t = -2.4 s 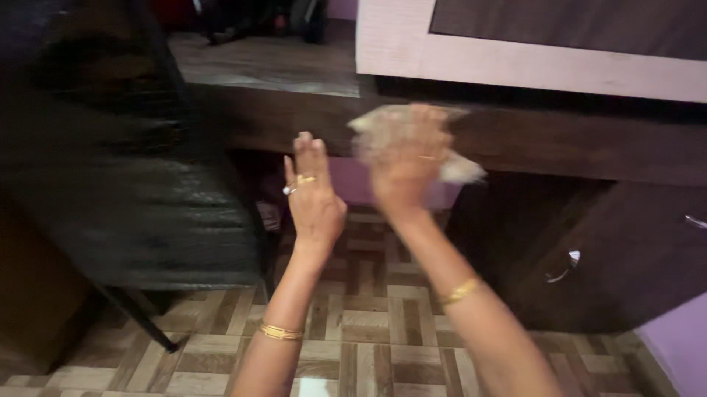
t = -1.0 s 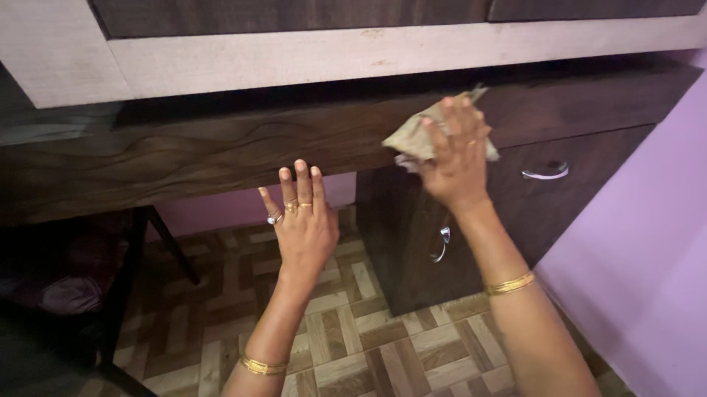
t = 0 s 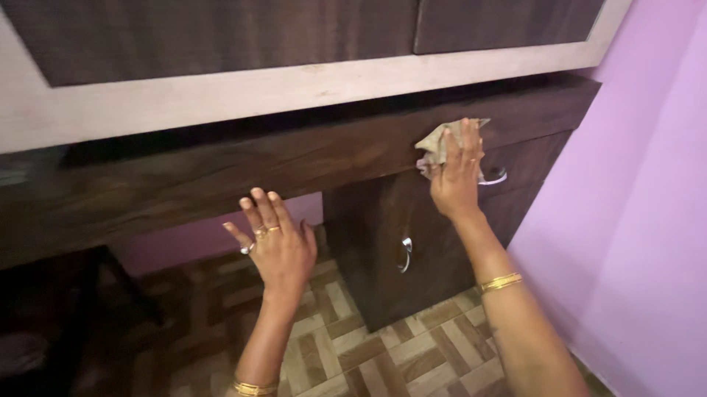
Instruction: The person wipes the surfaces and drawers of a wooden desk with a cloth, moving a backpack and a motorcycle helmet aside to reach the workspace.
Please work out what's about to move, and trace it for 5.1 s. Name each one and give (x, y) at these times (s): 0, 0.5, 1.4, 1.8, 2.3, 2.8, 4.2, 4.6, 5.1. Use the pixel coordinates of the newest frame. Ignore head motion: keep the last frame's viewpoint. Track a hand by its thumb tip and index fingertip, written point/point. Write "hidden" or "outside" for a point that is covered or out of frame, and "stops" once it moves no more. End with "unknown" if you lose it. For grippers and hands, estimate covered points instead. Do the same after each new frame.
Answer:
beige cleaning cloth: (451, 147) (481, 132) (548, 102) (570, 82) (522, 166) (537, 169) (443, 179) (548, 146) (442, 165)
dark wooden drawer with silver handle: (483, 173) (483, 173) (483, 173) (483, 173) (483, 173) (483, 173) (492, 186) (486, 192) (493, 179)
left hand: (305, 222)/(269, 194) (385, 246)/(360, 213) (388, 260)/(364, 227) (384, 258)/(360, 230) (390, 261)/(369, 235) (391, 259)/(366, 231) (481, 229)/(487, 203) (491, 220)/(498, 196) (491, 224)/(493, 191)
right hand: (432, 160)/(446, 129) (462, 145)/(480, 115) (537, 112)/(558, 80) (563, 88)/(591, 62) (516, 173)/(539, 158) (521, 174)/(541, 160) (433, 196)/(417, 173) (554, 159)/(550, 141) (432, 190)/(428, 167)

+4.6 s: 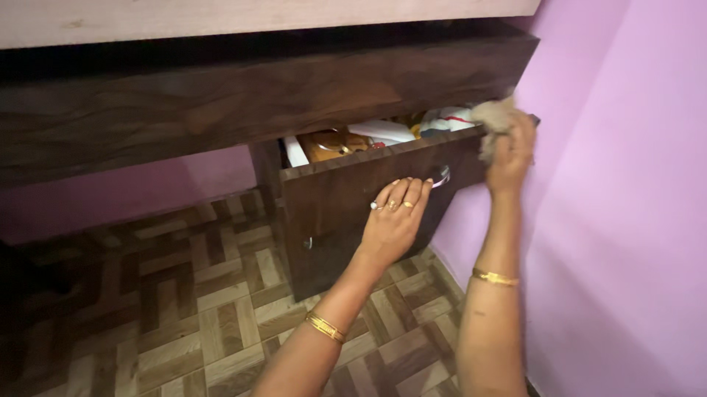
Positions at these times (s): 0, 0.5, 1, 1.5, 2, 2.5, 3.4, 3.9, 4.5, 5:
beige cleaning cloth: (498, 122) (358, 139) (505, 111) (489, 119) (428, 166) (359, 141) (328, 196) (324, 210) (297, 203) (441, 142)
dark wooden drawer with silver handle: (418, 173) (430, 158) (412, 166) (386, 163) stops
left hand: (417, 207)/(426, 179) (421, 210)/(424, 173) (412, 205)/(425, 172) (340, 187)/(317, 107) (302, 165)/(294, 64) (284, 129)/(303, 65) (304, 145)/(300, 67) (313, 151)/(303, 73) (332, 155)/(298, 80) (324, 147)/(292, 75)
right hand: (503, 138)/(502, 117) (346, 169)/(341, 141) (504, 128)/(506, 108) (480, 141)/(495, 119) (396, 177)/(415, 163) (341, 169)/(343, 152) (324, 211)/(317, 200) (305, 235)/(296, 226) (295, 230)/(287, 225) (441, 162)/(433, 144)

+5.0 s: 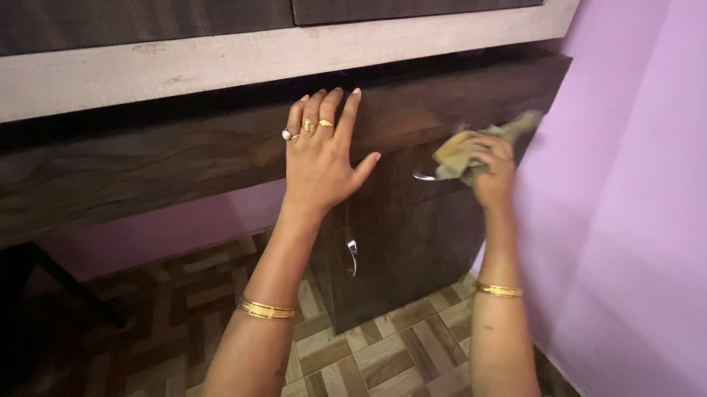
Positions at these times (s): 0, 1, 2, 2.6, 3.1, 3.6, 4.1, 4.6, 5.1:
beige cleaning cloth: (475, 149) (461, 176) (397, 209) (401, 208) (476, 204) (455, 219) (464, 223) (455, 222) (482, 228)
left hand: (377, 154)/(354, 91) (363, 151)/(356, 95) (366, 205)/(367, 167) (357, 233)/(361, 205) (356, 252)/(347, 247) (355, 244)/(362, 246) (353, 239)/(361, 243) (357, 239)/(364, 244) (400, 293)/(388, 280)
right hand: (475, 168)/(467, 151) (455, 174)/(461, 176) (395, 223)/(399, 198) (398, 226)/(402, 205) (461, 212)/(473, 198) (443, 227)/(453, 213) (453, 231)/(464, 215) (444, 237)/(455, 219) (459, 234)/(465, 218)

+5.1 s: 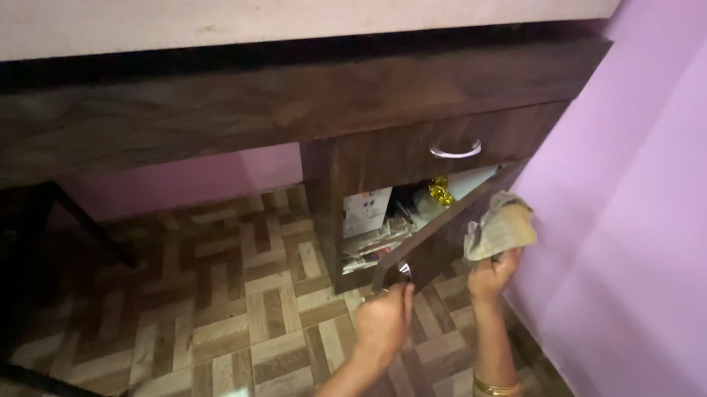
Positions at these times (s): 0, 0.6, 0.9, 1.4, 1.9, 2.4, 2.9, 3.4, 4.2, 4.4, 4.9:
beige cleaning cloth: (502, 227) (491, 169) (505, 155) (430, 220) (474, 179) (462, 232) (397, 219) (366, 263) (388, 265) (490, 254) (419, 235)
dark wooden cabinet door with silver handle: (440, 245) (448, 240) (445, 229) (447, 232) (445, 236) (431, 231) (435, 212) stops
left hand: (409, 286)/(398, 272) (396, 281)/(383, 268) (402, 289)/(391, 271) (401, 287)/(388, 276) (402, 290)/(391, 275) (368, 252)/(316, 220) (357, 234)/(325, 199) (321, 271)/(311, 251) (324, 282)/(315, 262) (335, 284)/(324, 261) (350, 264)/(321, 238)
right hand: (476, 231)/(484, 216) (495, 179)/(485, 175) (508, 165)/(499, 159) (447, 228)/(429, 230) (488, 189)/(476, 183) (477, 239)/(461, 229) (381, 232)/(381, 219) (367, 281)/(362, 272) (381, 284)/(370, 274) (472, 256)/(472, 239) (416, 247)/(420, 236)

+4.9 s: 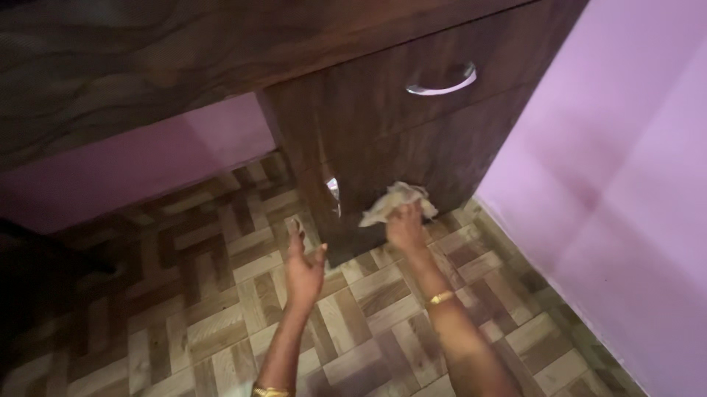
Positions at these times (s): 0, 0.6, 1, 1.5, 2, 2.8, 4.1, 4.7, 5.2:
beige cleaning cloth: (398, 204) (442, 188) (494, 167) (488, 178) (431, 223) (447, 215) (436, 210) (376, 238) (299, 273)
left hand: (324, 246)/(289, 222) (355, 236)/(309, 206) (357, 232)/(307, 207) (361, 221)/(332, 209) (361, 225)/(331, 214) (336, 244)/(307, 221) (328, 245)/(315, 241) (331, 236)/(318, 232) (310, 244)/(307, 221)
right hand: (396, 217)/(399, 205) (415, 200)/(432, 186) (482, 182)/(502, 173) (480, 167)/(504, 159) (412, 214)/(428, 206) (426, 226)/(442, 216) (423, 218)/(434, 204) (371, 239)/(376, 223) (311, 294)/(310, 273)

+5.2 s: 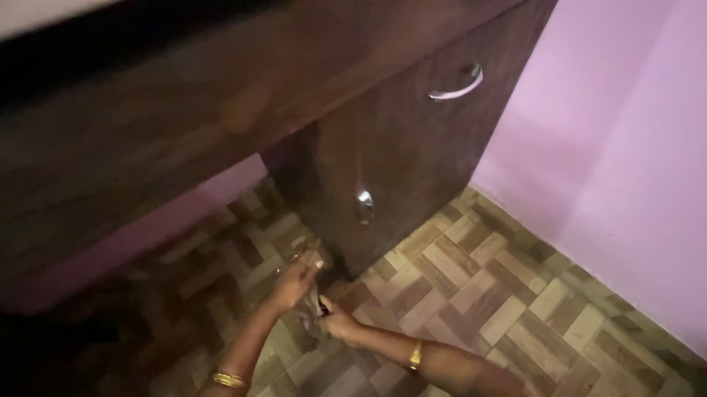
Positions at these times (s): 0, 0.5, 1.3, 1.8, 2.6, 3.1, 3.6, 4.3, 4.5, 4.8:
beige cleaning cloth: (308, 292) (305, 223) (348, 172) (350, 236) (351, 248) (367, 161) (367, 263) (349, 197) (352, 230) (369, 171)
left hand: (319, 261)/(312, 238) (249, 206)/(274, 192) (339, 163)/(345, 160) (355, 228)/(361, 225) (352, 232)/(354, 229) (362, 143)/(363, 137) (363, 254)/(372, 257) (355, 199)/(353, 191) (353, 222)/(359, 220) (376, 180)/(366, 161)
right hand: (321, 312)/(317, 290) (333, 220)/(320, 185) (411, 203)/(420, 175) (393, 197)/(415, 161) (398, 201)/(412, 167) (414, 216)/(422, 189) (409, 209)/(415, 183) (401, 211)/(406, 184) (397, 206)/(402, 179) (416, 203)/(432, 174)

